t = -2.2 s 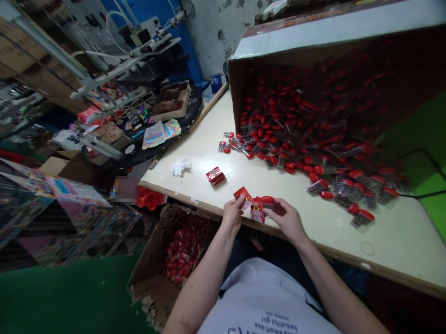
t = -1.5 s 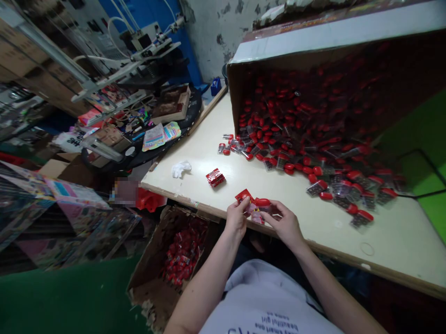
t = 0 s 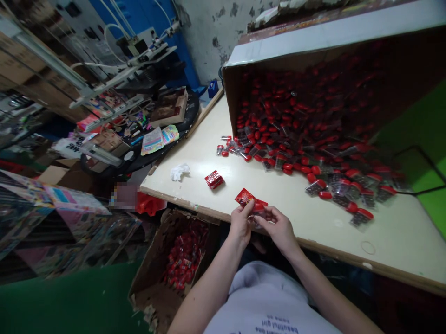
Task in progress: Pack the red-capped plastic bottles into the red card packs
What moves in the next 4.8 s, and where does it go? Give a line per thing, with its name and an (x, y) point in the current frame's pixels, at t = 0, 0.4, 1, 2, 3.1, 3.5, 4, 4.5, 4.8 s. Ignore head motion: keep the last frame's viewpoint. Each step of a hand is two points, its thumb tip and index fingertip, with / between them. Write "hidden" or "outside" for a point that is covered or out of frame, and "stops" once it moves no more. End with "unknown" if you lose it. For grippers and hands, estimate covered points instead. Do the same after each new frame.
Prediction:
red printed card pack: (246, 200) (250, 198) (248, 199) (247, 200) (245, 199) (244, 201) (244, 202) (249, 207) (251, 210)
left hand: (253, 201)/(255, 203) (256, 201)/(257, 203) (255, 203)/(256, 204) (254, 204)/(255, 205) (252, 206)/(253, 206) (253, 208)/(254, 207) (248, 206)/(252, 211) (255, 213)/(259, 213) (256, 216)/(259, 219)

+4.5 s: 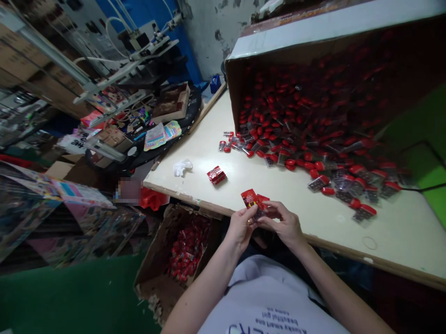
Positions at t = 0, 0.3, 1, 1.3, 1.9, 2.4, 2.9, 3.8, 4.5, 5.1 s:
red printed card pack: (251, 201) (253, 204) (185, 236) hidden hidden hidden hidden hidden hidden hidden
red printed card pack: hidden hidden (258, 207) (258, 207) (250, 201) (250, 199) (250, 198) (256, 193) (256, 198) (247, 195)
red-capped plastic bottle: hidden hidden hidden (280, 159) (284, 201) (275, 206) (270, 208) (265, 208) (266, 212) (260, 208)
left hand: (257, 206)/(260, 207) (258, 209)/(261, 213) (189, 232)/(184, 230) (244, 204)/(240, 206) (252, 201)/(250, 204) (251, 196)/(245, 202) (251, 193)/(251, 198) (261, 202)/(266, 201) (263, 204)/(267, 206) (255, 201)/(257, 201)
right hand: (261, 219)/(263, 204) (261, 216)/(262, 203) (292, 162)/(292, 157) (276, 162)/(284, 153) (276, 204)/(277, 202) (269, 213)/(271, 205) (265, 215)/(266, 213) (265, 214)/(261, 213) (265, 218)/(261, 216) (261, 209)/(258, 206)

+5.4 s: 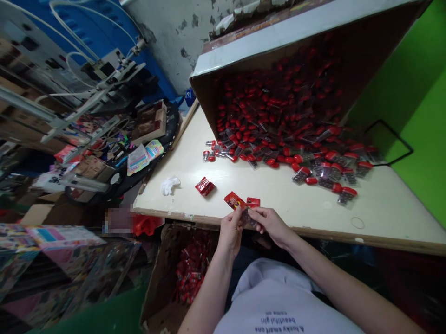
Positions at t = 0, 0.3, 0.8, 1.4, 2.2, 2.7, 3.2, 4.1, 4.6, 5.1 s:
red printed card pack: (236, 203) (235, 204) (238, 204) (239, 206) (239, 212) (238, 211) (218, 224) (180, 243) hidden hidden
red-capped plastic bottle: (249, 217) (249, 215) (248, 215) (248, 218) (248, 219) (247, 219) (225, 232) (187, 247) hidden hidden
red-capped plastic bottle: hidden hidden hidden hidden hidden hidden hidden (277, 193) (271, 203) (262, 204)
left hand: (241, 208)/(247, 210) (242, 210)/(246, 212) (243, 209)/(246, 214) (244, 212)/(251, 218) (244, 216)/(252, 217) (243, 216)/(250, 217) (226, 226)/(230, 227) (190, 248)/(191, 247) (234, 219)/(231, 220) (247, 211)/(247, 214)
right hand: (249, 212)/(246, 219) (248, 215)/(246, 214) (250, 215)/(248, 215) (246, 212)/(251, 211) (252, 220)/(248, 209) (251, 218)/(247, 209) (281, 188)/(281, 180) (274, 198)/(278, 191) (269, 210)/(272, 200) (259, 208)/(260, 201)

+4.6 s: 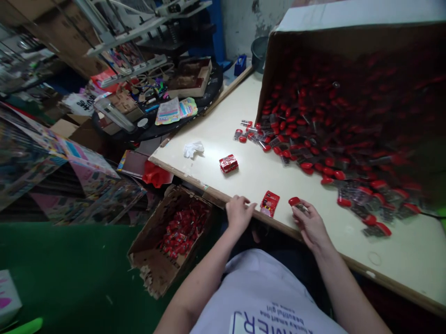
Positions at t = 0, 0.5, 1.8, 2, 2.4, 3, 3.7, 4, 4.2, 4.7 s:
red printed card pack: (269, 203) (268, 202) (269, 202) (269, 202) (264, 199) (271, 196) (272, 200) (263, 192) stops
red-capped plastic bottle: (298, 204) (285, 202) (294, 204) (291, 203) (281, 202) (293, 196) (286, 194) (303, 194) (291, 205) (288, 204)
left hand: (251, 203)/(246, 204) (265, 202)/(263, 204) (265, 201)/(265, 203) (264, 200)/(266, 201) (263, 196)/(261, 200) (273, 195)/(269, 200) (281, 203)/(281, 204) (273, 188)/(269, 190) (268, 183)/(265, 186) (268, 185)/(265, 187)
right hand: (294, 209)/(298, 201) (282, 203)/(283, 198) (292, 205)/(292, 198) (288, 204)/(288, 197) (281, 204)/(279, 197) (292, 200)/(291, 189) (284, 198)/(280, 198) (302, 202)/(296, 193) (290, 213)/(292, 199) (285, 210)/(291, 197)

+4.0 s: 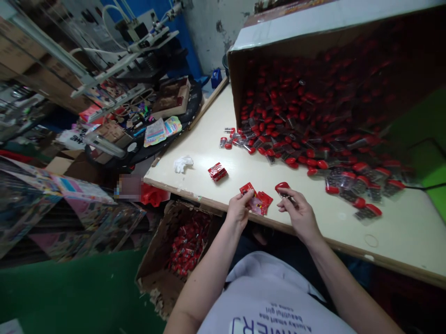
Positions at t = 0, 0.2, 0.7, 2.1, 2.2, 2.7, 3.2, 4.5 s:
red-capped plastic bottle: (284, 191) (273, 203) (272, 203) (271, 203) (271, 203) (269, 202) (265, 205) hidden
left hand: (255, 191)/(254, 192) (250, 186)/(249, 189) (251, 188)/(250, 190) (265, 197)/(263, 193) (263, 195)/(264, 195) (261, 193)/(264, 197) (261, 196)/(265, 200) (199, 217)/(199, 217)
right hand: (284, 199)/(278, 191) (273, 211)/(274, 197) (270, 209)/(274, 195) (268, 204)/(271, 196) (267, 204)/(271, 198) (264, 203)/(269, 197) (270, 213)/(272, 199) (286, 153)/(289, 144)

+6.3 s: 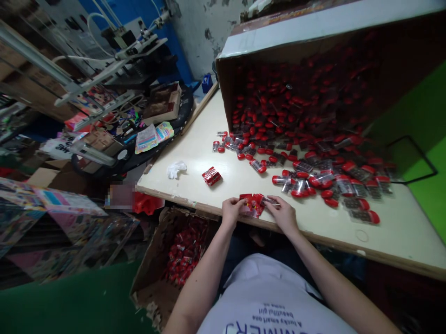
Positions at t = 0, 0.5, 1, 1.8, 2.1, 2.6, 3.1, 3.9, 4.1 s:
red printed card pack: (247, 204) (250, 201) (252, 203) (244, 195) stops
red-capped plastic bottle: (268, 201) (266, 193) (258, 195) (262, 200) (259, 203) (258, 203) stops
left hand: (245, 199)/(245, 203) (252, 199)/(248, 201) (260, 207)/(261, 207) (245, 191)/(245, 195) (245, 192)/(246, 194) (250, 193)/(250, 194) (254, 196)/(255, 197) stops
right hand: (267, 202)/(268, 198) (271, 196)/(269, 193) (263, 197)/(263, 196) (268, 207)/(268, 202) (265, 209)/(265, 205) (262, 209)/(263, 205) stops

